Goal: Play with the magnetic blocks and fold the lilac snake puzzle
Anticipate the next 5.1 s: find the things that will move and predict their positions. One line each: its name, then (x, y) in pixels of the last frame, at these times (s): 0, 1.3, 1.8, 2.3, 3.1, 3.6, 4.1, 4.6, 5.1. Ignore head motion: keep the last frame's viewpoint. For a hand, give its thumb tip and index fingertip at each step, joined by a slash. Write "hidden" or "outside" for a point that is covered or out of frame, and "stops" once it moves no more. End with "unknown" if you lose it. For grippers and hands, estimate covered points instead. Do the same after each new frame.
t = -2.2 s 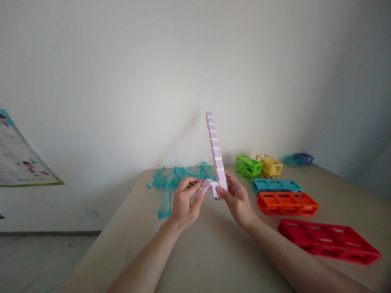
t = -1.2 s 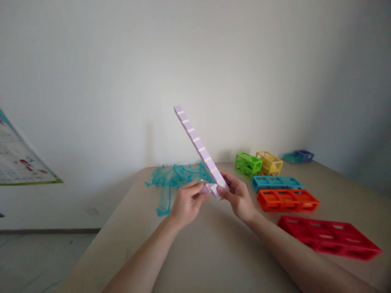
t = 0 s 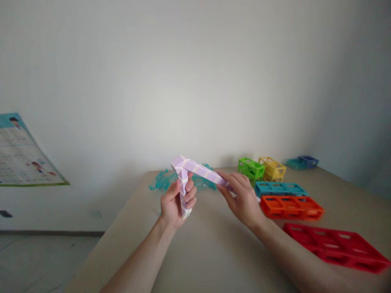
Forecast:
lilac snake puzzle: (200, 170) (240, 132) (223, 146) (233, 150) (217, 176) (219, 194) (198, 171) (194, 183) (201, 185)
left hand: (181, 181)/(190, 176) (224, 149)/(230, 153) (231, 156)/(226, 150) (226, 147)/(233, 145) (205, 190)/(207, 183) (215, 202)/(217, 190) (181, 181)/(184, 177) (184, 181)/(188, 186) (191, 181)/(196, 187)
right hand: (220, 187)/(218, 175) (241, 127)/(231, 137) (221, 144)/(219, 137) (248, 130)/(229, 129) (229, 187)/(223, 165) (227, 193)/(221, 175) (218, 180)/(209, 168) (196, 189)/(202, 198) (204, 190)/(208, 203)

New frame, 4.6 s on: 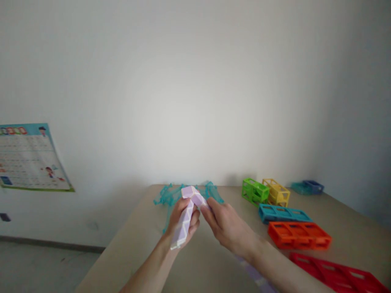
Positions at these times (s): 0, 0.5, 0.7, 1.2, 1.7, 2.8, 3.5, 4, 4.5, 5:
lilac snake puzzle: (199, 201) (205, 203) (206, 206) (208, 213) (211, 220) (217, 230) (207, 234) (213, 232) (207, 229) (244, 189)
left hand: (190, 198)/(193, 203) (196, 199)/(201, 205) (195, 200)/(204, 202) (207, 206)/(212, 209) (205, 208)/(214, 211) (215, 227)/(219, 231) (202, 206)/(195, 190) (210, 213)/(211, 203) (197, 200)/(199, 200) (212, 214)/(211, 198)
right hand: (201, 207)/(206, 217) (209, 209)/(212, 223) (211, 211)/(214, 223) (213, 215)/(213, 226) (211, 215)/(211, 234) (225, 242)/(224, 253) (205, 219)/(203, 205) (211, 223)/(206, 221) (203, 229)/(199, 231) (241, 201)/(235, 204)

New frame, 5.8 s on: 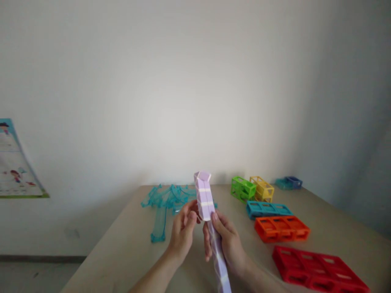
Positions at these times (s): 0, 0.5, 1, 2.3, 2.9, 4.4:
lilac snake puzzle: (208, 210) (197, 231) (196, 240) (218, 251) (216, 251) (205, 246)
left hand: (195, 211)/(200, 201) (186, 200)/(198, 202) (203, 209)/(205, 221) (216, 229)/(212, 235) (212, 227)/(208, 233) (201, 213)/(199, 219)
right hand: (213, 213)/(206, 221) (202, 224)/(195, 243) (214, 210)/(209, 206) (214, 212)/(209, 216) (216, 215)/(209, 211) (201, 225)/(199, 236)

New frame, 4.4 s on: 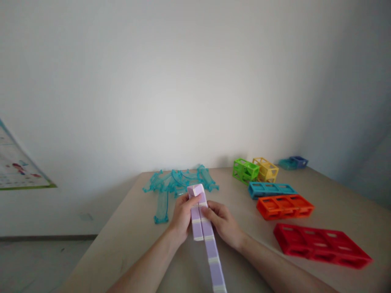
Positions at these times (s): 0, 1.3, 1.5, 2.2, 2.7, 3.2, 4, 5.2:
lilac snake puzzle: (206, 226) (213, 230) (212, 232) (222, 233) (223, 232) (222, 233) (206, 234) (204, 232)
left hand: (201, 195)/(200, 201) (198, 198)/(203, 197) (198, 200)/(203, 203) (193, 213)/(200, 204) (195, 212)/(202, 203) (192, 209)/(202, 200) (188, 193)/(195, 188) (197, 196)/(207, 204)
right hand: (201, 207)/(201, 217) (202, 209)/(199, 228) (199, 219)/(207, 233) (204, 219)/(209, 234) (203, 218)/(211, 234) (206, 217)/(210, 233) (203, 215)/(203, 236) (197, 220)/(202, 243)

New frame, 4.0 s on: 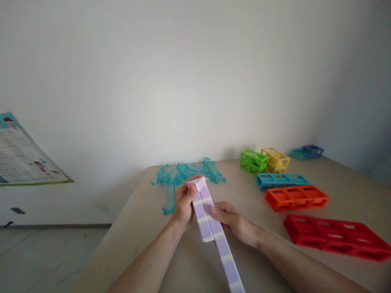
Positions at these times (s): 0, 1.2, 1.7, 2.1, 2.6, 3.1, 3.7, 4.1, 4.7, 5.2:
lilac snake puzzle: (214, 224) (212, 223) (213, 220) (222, 224) (219, 218) (217, 220) (200, 179) (226, 186) (229, 201) (223, 184)
left hand: (194, 185)/(202, 180) (203, 188)/(214, 195) (199, 184)/(211, 188) (200, 189)/(214, 191) (194, 183)/(214, 183) (193, 185)/(212, 189) (178, 175)/(186, 170) (212, 201)/(216, 179) (231, 219)/(228, 188) (217, 201)/(212, 183)
right hand: (210, 206)/(211, 226) (204, 211)/(210, 233) (207, 209)/(206, 219) (208, 211)/(212, 226) (211, 200)/(207, 222) (212, 203)/(208, 227) (220, 190)/(214, 186) (223, 183)/(219, 183) (224, 184)/(218, 181) (220, 186)/(217, 186)

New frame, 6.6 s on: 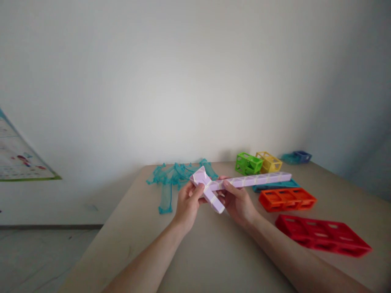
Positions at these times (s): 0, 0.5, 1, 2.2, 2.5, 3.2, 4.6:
lilac snake puzzle: (219, 185) (219, 198) (219, 191) (219, 192) stops
left hand: (204, 184)/(207, 181) (202, 185)/(204, 188) (204, 185)/(203, 183) (214, 198)/(212, 184) (210, 190)/(211, 187) (213, 194)/(212, 189) (210, 190)/(211, 196)
right hand: (224, 181)/(223, 179) (212, 200)/(210, 196) (215, 192)/(214, 186) (213, 188)/(216, 191) (220, 186)/(214, 189) (218, 184)/(215, 197) (220, 182)/(220, 195)

